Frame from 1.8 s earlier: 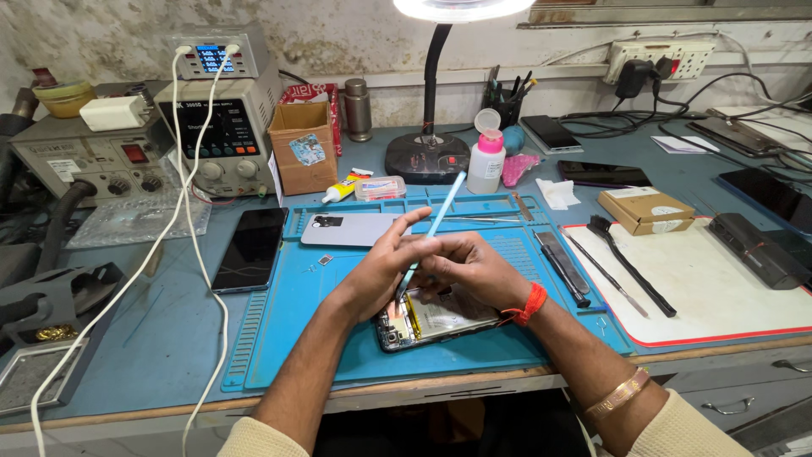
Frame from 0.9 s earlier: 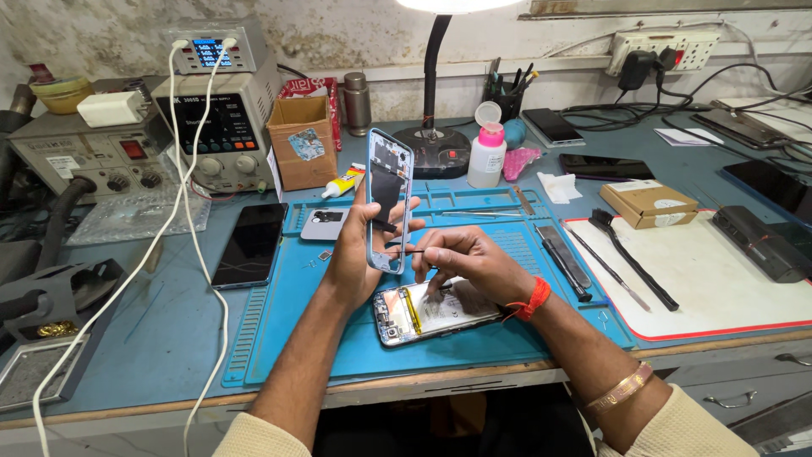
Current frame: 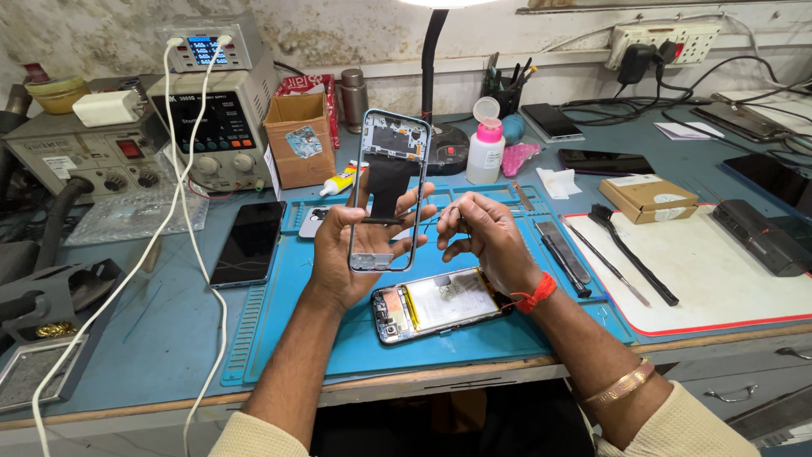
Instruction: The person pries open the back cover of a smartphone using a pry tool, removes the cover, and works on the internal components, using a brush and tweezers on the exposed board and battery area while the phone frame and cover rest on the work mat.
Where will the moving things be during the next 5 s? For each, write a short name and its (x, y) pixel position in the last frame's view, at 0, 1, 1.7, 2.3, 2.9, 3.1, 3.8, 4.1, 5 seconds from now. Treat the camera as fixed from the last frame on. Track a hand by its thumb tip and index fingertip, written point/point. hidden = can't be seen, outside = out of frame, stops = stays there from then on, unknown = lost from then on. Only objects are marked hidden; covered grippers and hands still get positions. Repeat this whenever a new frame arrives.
light blue phone mid-frame: (390, 192) (395, 202) (403, 209) (402, 208) (399, 206) (398, 205) (397, 198) (325, 178) (377, 209)
left hand: (359, 209)/(393, 169) (355, 194)/(403, 170) (368, 199)/(415, 177) (368, 200)/(412, 180) (363, 197)/(407, 176) (362, 199)/(403, 178) (352, 206)/(404, 184) (295, 192)/(329, 159) (350, 186)/(319, 191)
right hand: (468, 200)/(456, 225) (470, 197)/(453, 226) (489, 186)/(466, 202) (472, 194)/(469, 196) (469, 198)/(483, 187) (468, 198)/(468, 177) (474, 192)/(464, 196) (480, 188)/(471, 183) (466, 195)/(462, 187)

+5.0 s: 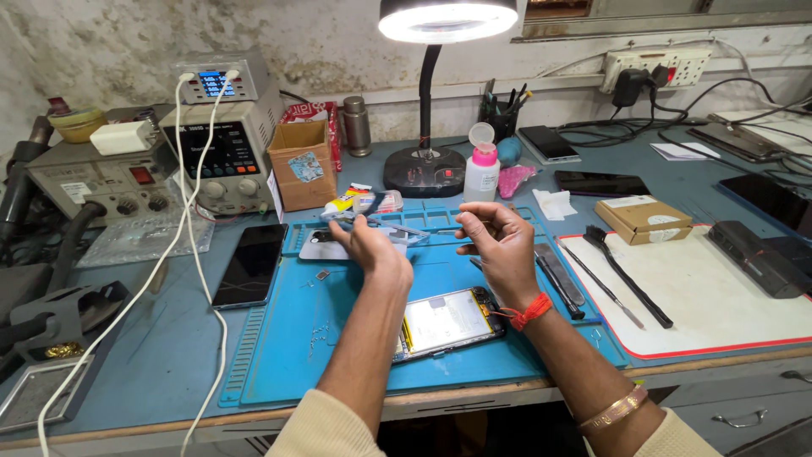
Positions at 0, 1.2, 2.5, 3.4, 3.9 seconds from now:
left hand: (351, 207)/(322, 212) (457, 232)/(467, 224) (436, 219)/(444, 223) (436, 227)/(454, 231) (436, 225)/(445, 232)
right hand: (464, 216)/(461, 208) (466, 218)/(447, 209) (450, 232)/(448, 207) (449, 229)/(441, 221) (446, 233)/(437, 223)

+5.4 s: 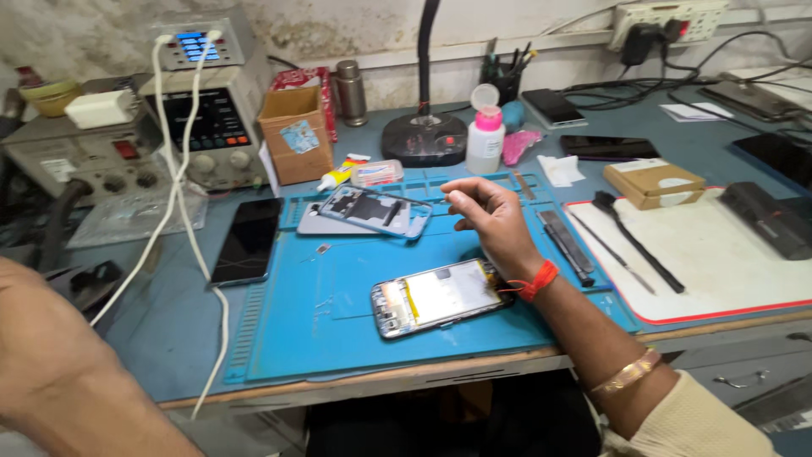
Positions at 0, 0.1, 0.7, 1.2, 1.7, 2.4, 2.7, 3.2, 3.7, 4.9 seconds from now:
opened phone with exposed battery: (439, 298) (439, 298) (439, 298) (448, 293) (458, 286) (460, 290) stops
right hand: (453, 197)/(443, 193) (451, 199)/(442, 195) (451, 201)/(441, 196) (444, 209)/(437, 204) (440, 220)/(434, 215) (431, 256)/(432, 277) (428, 266)/(432, 276) (438, 277)/(434, 279) (435, 289)/(435, 280) (444, 279)/(438, 281)

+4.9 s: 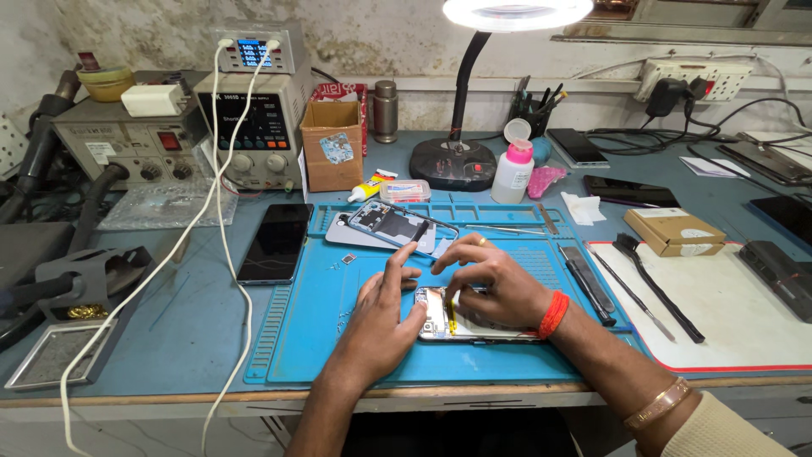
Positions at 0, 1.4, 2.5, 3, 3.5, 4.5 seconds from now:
left hand: (425, 305)/(413, 243) (423, 308)/(412, 244) (423, 310)/(416, 251) (422, 307)/(415, 251) (421, 308)/(429, 302) (426, 317)/(443, 300)
right hand: (459, 301)/(453, 302) (442, 318)/(442, 316) (480, 339)/(450, 330) (478, 331)/(463, 332) (468, 318)/(453, 301) (469, 314)/(461, 307)

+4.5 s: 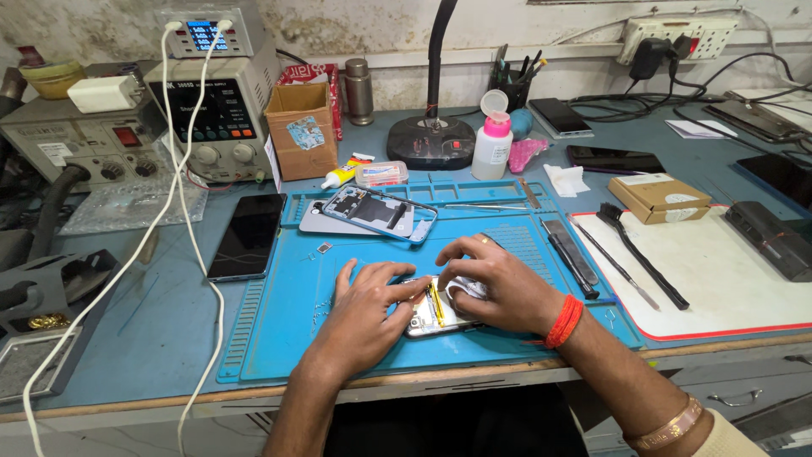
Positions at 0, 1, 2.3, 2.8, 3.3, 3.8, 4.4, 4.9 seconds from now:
black precision screwdriver: (571, 267) (571, 267) (571, 267) (586, 265) (577, 248) (542, 252) (575, 229) (498, 284)
left hand: (411, 302)/(429, 284) (405, 296)/(420, 263) (427, 315)/(420, 259) (440, 341)/(427, 255) (440, 333)/(420, 238) (444, 336)/(424, 240) (446, 337)/(429, 243) (421, 336)/(425, 244)
right hand: (455, 296)/(446, 289) (455, 296)/(440, 281) (465, 278)/(446, 264) (558, 260)/(568, 231) (583, 261)/(585, 229) (559, 252)/(553, 242) (590, 231)/(591, 202) (501, 285)/(503, 226)

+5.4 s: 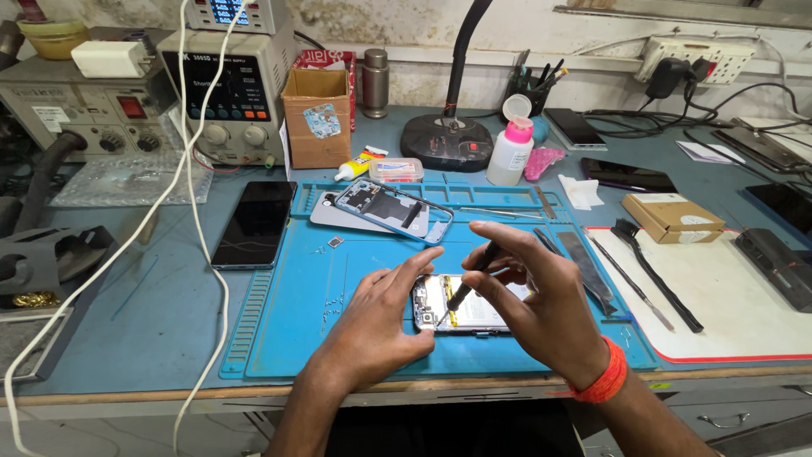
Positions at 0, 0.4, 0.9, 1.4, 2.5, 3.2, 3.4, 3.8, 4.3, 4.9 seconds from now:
black precision screwdriver: (467, 282) (465, 281) (461, 278) (545, 241) (579, 239) (578, 236) (578, 236) (572, 237) (576, 235) (538, 262)
left hand: (428, 339)/(438, 248) (428, 338)/(436, 248) (427, 337)/(437, 248) (426, 339)/(436, 249) (423, 328)/(432, 250) (435, 328)/(435, 304) (436, 328)/(433, 305) (441, 330)/(434, 308) (440, 329)/(432, 302) (440, 332)/(422, 265)
right hand: (468, 282)/(476, 226) (459, 281)/(467, 221) (450, 276)/(455, 213) (544, 239)/(590, 174) (579, 234)/(612, 197) (577, 233)/(610, 211) (576, 233)/(608, 211) (573, 232)/(603, 210) (574, 230)/(603, 214) (524, 274)/(515, 256)

